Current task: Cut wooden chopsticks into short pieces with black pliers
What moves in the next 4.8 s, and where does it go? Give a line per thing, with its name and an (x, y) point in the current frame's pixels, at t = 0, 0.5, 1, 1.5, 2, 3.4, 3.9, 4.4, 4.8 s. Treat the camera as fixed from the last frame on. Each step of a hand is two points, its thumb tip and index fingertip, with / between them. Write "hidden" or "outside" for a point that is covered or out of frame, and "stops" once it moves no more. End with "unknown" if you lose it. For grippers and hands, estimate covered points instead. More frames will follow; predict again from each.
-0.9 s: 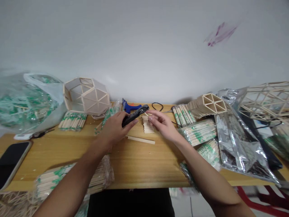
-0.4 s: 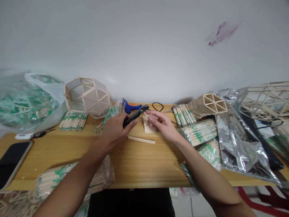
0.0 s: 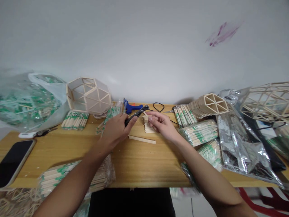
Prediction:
black pliers: (134, 117) (134, 116) (130, 113) (134, 116) (135, 116) (135, 116) (135, 116) (135, 116) (133, 113)
wooden chopstick: (150, 119) (151, 121) (155, 125) (156, 127) stops
left hand: (136, 117)/(128, 125) (137, 117)/(127, 128) (132, 113)/(126, 127) (136, 117)/(127, 122) (137, 118)/(127, 123) (137, 118)/(127, 125) (137, 118)/(128, 123) (137, 118)/(128, 123) (135, 114)/(130, 127)

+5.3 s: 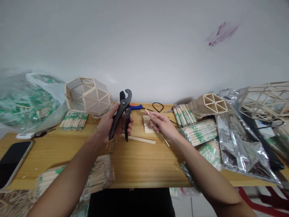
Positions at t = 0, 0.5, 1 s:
black pliers: (122, 112) (134, 125) (134, 123)
left hand: (120, 103)/(131, 120) (135, 116)/(137, 134) (134, 115)/(136, 133)
right hand: (148, 115)/(144, 114) (155, 111)/(154, 114) (156, 111)/(155, 113)

